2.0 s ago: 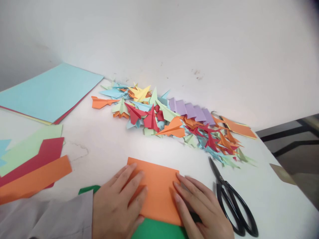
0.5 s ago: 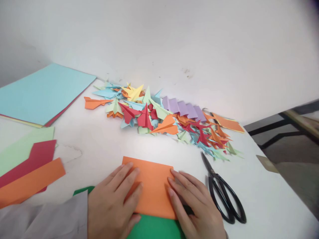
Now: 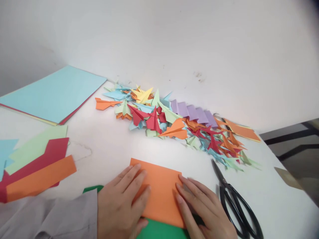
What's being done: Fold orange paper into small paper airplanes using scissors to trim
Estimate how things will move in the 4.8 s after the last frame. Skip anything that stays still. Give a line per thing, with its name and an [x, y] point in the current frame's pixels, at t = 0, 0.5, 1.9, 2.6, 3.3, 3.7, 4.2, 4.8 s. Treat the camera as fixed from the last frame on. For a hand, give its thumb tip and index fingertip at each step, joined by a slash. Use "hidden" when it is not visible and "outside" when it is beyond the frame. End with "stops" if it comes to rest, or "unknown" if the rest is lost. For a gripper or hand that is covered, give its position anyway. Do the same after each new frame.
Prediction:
folded orange paper sheet: [157, 193] [157, 193] [157, 193] [157, 193] [157, 193] [157, 193] [153, 188] [160, 177]
left hand: [147, 215]/[150, 190] [146, 214]/[151, 188] [143, 208]/[150, 177] [136, 206]/[150, 198] [124, 232]/[144, 202] [93, 198]/[106, 186] [139, 199]/[138, 192] [145, 182]/[136, 175]
right hand: [181, 200]/[176, 186] [181, 200]/[176, 185] [162, 207]/[172, 182] [166, 202]/[169, 176] [167, 201]/[169, 175] [167, 201]/[169, 176] [162, 219]/[169, 182] [170, 190]/[160, 182]

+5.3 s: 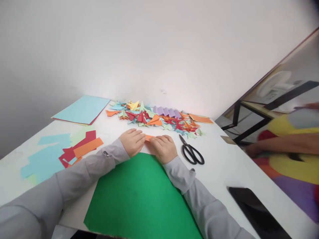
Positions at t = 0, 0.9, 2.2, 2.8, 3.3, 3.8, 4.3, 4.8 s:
folded orange paper sheet: [147, 139] [144, 138] [146, 138] [147, 136] [145, 137] [140, 137] [137, 133] [144, 136]
left hand: [141, 143]/[144, 139] [140, 143]/[142, 143] [143, 143]/[141, 143] [135, 136]/[136, 136] [143, 143]/[146, 142] [143, 144]/[143, 147] [134, 136]/[136, 137] [136, 138]/[139, 140]
right hand: [154, 143]/[148, 141] [154, 145]/[151, 144] [155, 143]/[151, 143] [157, 140]/[154, 140] [149, 143]/[146, 143] [146, 145]/[144, 145] [165, 138]/[163, 140] [158, 140]/[154, 139]

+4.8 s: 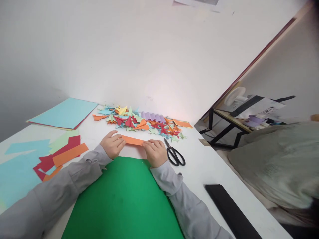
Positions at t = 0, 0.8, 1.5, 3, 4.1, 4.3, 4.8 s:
folded orange paper sheet: [131, 141] [132, 141] [130, 140] [125, 135] [124, 134] [123, 133] [126, 135]
black-handled scissors: [174, 153] [174, 153] [174, 153] [170, 154] [155, 151] [153, 156] [152, 157]
left hand: [123, 143]/[127, 145] [134, 137]/[133, 135] [131, 133]/[131, 133] [124, 131]/[124, 129] [122, 129]/[124, 128] [121, 129]/[123, 128] [125, 131]/[127, 129]
right hand: [145, 145]/[141, 144] [146, 141]/[144, 143] [143, 144]/[140, 146] [167, 148]/[169, 144] [171, 145]/[147, 142] [165, 149]/[143, 147] [159, 149]/[141, 149]

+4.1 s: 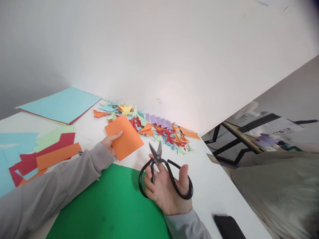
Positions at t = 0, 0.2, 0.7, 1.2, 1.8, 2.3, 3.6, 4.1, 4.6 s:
folded orange paper sheet: [124, 137] [124, 137] [127, 140] [130, 144] [133, 142] [133, 143] [131, 145] [130, 143] [128, 141]
black-handled scissors: [162, 170] [159, 176] [156, 177] [155, 179] [155, 176] [154, 178] [151, 178] [154, 179] [154, 179]
left hand: [123, 132]/[125, 130] [122, 132]/[124, 130] [126, 134]/[128, 132] [131, 141]/[131, 135] [130, 140]/[136, 139] [129, 139]/[135, 140] [132, 145]/[135, 142] unknown
right hand: [183, 165]/[152, 154] [175, 168]/[147, 161] [167, 167]/[143, 161] [168, 171]/[144, 156] [156, 170]/[145, 155] [156, 174]/[144, 159] [153, 186]/[142, 166] [170, 171]/[142, 153] [166, 168]/[142, 153]

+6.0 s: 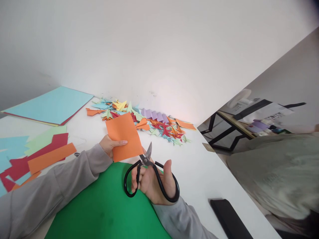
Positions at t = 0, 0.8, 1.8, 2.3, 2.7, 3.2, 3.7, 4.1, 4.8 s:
folded orange paper sheet: [124, 137] [123, 137] [124, 139] [125, 143] [125, 144] [127, 144] [126, 144] [126, 143] [127, 148]
left hand: [129, 142]/[128, 134] [128, 141]/[127, 134] [128, 144]/[127, 136] [129, 148]/[130, 139] stops
right hand: [169, 157]/[136, 153] [170, 156]/[138, 158] [168, 155]/[142, 165] [164, 153]/[136, 159] [162, 153]/[139, 166] [163, 153]/[138, 157] [167, 153]/[140, 161] [166, 153]/[141, 165] [165, 153]/[137, 158]

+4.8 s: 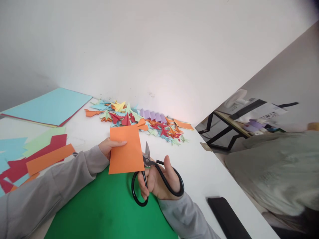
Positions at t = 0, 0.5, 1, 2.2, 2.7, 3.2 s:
folded orange paper sheet: [126, 149] [126, 149] [126, 149] [127, 149] [128, 153] [128, 155]
left hand: [128, 142]/[130, 140] [128, 140]/[131, 139] [129, 142]/[130, 140] [129, 142]/[129, 140] [131, 145]/[132, 143] [131, 147]/[135, 144]
right hand: [164, 152]/[136, 158] [164, 152]/[136, 155] [164, 153]/[135, 153] [166, 152]/[140, 155] [164, 153]/[137, 151] [165, 154]/[138, 149]

